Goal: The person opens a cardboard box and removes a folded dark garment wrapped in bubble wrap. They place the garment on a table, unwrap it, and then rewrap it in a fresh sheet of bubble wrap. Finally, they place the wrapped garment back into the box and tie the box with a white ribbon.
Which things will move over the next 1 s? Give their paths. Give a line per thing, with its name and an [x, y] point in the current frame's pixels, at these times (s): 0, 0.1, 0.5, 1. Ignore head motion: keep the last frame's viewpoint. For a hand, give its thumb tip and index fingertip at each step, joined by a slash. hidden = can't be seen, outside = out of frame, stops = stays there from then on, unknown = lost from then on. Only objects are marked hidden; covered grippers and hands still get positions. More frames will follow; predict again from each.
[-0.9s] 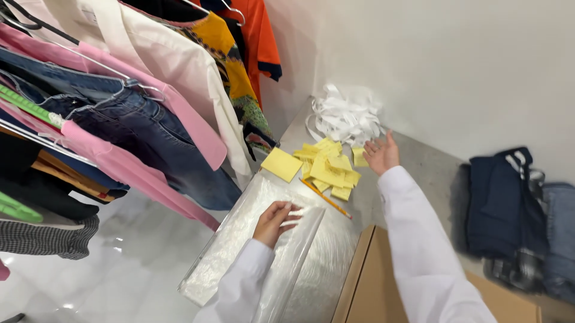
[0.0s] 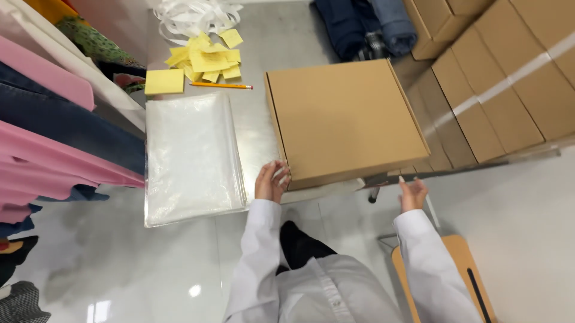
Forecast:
flat brown cardboard box: [344, 121] [344, 121] [344, 121] [320, 118]
left hand: [275, 164]/[277, 165] [288, 175]/[290, 177] [303, 185]/[305, 183] [318, 188]/[317, 183]
right hand: [398, 180]/[413, 179] [397, 184]/[398, 188] [370, 171]/[366, 174] [380, 172]/[380, 173]

